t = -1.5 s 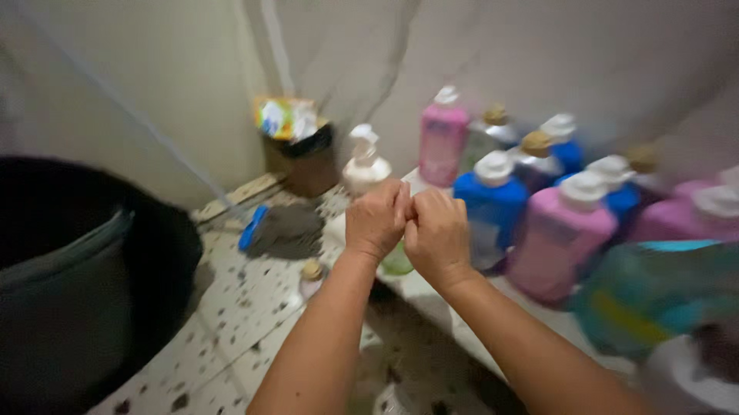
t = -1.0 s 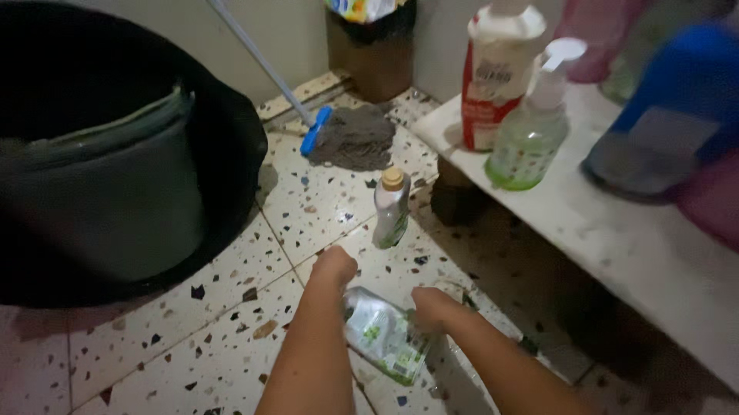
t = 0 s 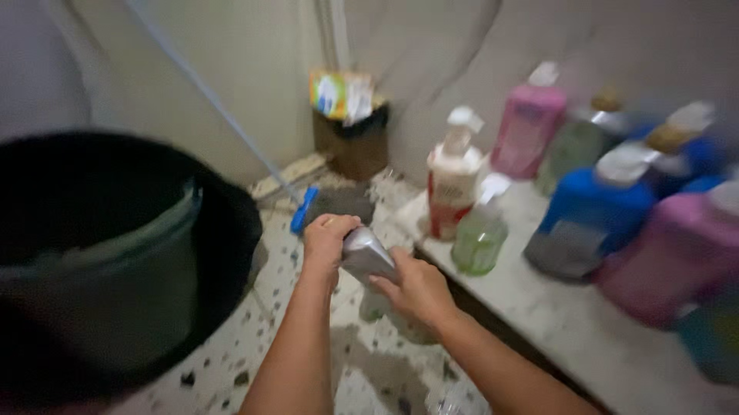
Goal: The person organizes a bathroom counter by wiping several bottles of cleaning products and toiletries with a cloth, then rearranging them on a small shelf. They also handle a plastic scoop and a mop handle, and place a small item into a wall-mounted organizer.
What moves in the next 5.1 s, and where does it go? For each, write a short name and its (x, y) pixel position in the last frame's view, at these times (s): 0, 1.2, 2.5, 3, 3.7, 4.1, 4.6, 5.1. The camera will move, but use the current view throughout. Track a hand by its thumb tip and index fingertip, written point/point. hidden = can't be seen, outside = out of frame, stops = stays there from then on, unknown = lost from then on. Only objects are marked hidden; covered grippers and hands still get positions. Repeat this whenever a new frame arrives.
silver bottle with gold cap: (385, 277) (663, 38) (569, 174) (582, 166) stops
silver bottle with gold cap: (372, 304) hidden hidden hidden (380, 281) (347, 206) (408, 75) outside
left hand: (356, 219)/(352, 222) (615, 60)/outside (564, 127)/(565, 124) (485, 85)/(491, 81) (377, 229)/(376, 234) (370, 167)/(372, 183) (470, 34)/outside (615, 24)/outside
right hand: (376, 282)/(388, 259) (630, 18)/outside (588, 123)/(603, 118) (490, 86)/(493, 91) (371, 294)/(378, 272) (370, 173)/(378, 171) outside outside

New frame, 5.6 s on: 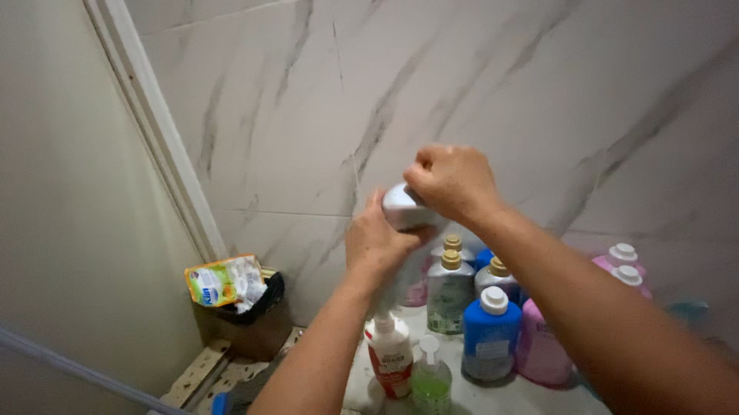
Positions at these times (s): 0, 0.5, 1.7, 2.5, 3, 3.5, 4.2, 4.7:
silver bottle with gold cap: (402, 244) (389, 249) (408, 285) (398, 269) stops
white and red pump bottle: (390, 357) (390, 357) (390, 357) (381, 349) (505, 364) outside outside hidden
clear pump bottle of green soap: (431, 383) (431, 383) (431, 383) (421, 383) (571, 404) outside outside outside
left hand: (433, 232)/(394, 198) (396, 252)/(383, 219) (404, 276)/(408, 267) (390, 322)/(392, 315) (531, 301)/(528, 298) outside outside (617, 275)/(613, 269)
right hand: (409, 174)/(418, 173) (400, 227)/(406, 210) (414, 263)/(422, 255) (424, 364)/(429, 352) (570, 349)/(572, 338) outside outside (643, 303)/(642, 297)

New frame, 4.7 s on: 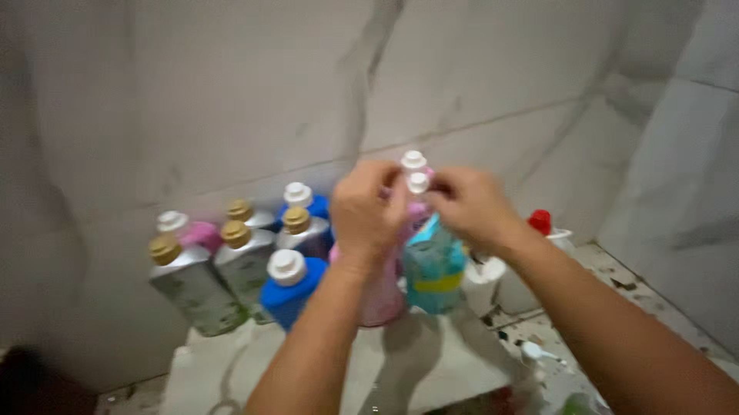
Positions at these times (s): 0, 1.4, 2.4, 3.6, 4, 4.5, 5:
blue bottle with white cap: (294, 293) (185, 314) (178, 309) (178, 309) (178, 309) (189, 317) (192, 312)
pink bottle with white cap: (379, 294) (379, 294) (351, 275) (246, 313) (234, 305) (225, 307) (232, 304)
left hand: (402, 188)/(398, 182) (191, 316)/(180, 305) (333, 271)/(308, 237) (268, 289)/(244, 264) (228, 287)/(212, 263) (175, 281)/(162, 258) (179, 272)/(160, 252)
right hand: (437, 204)/(435, 198) (143, 285)/(166, 253) (340, 236)/(354, 216) (229, 266)/(243, 252) (224, 250)/(234, 234) (209, 278)/(230, 253) (227, 283)/(233, 250)

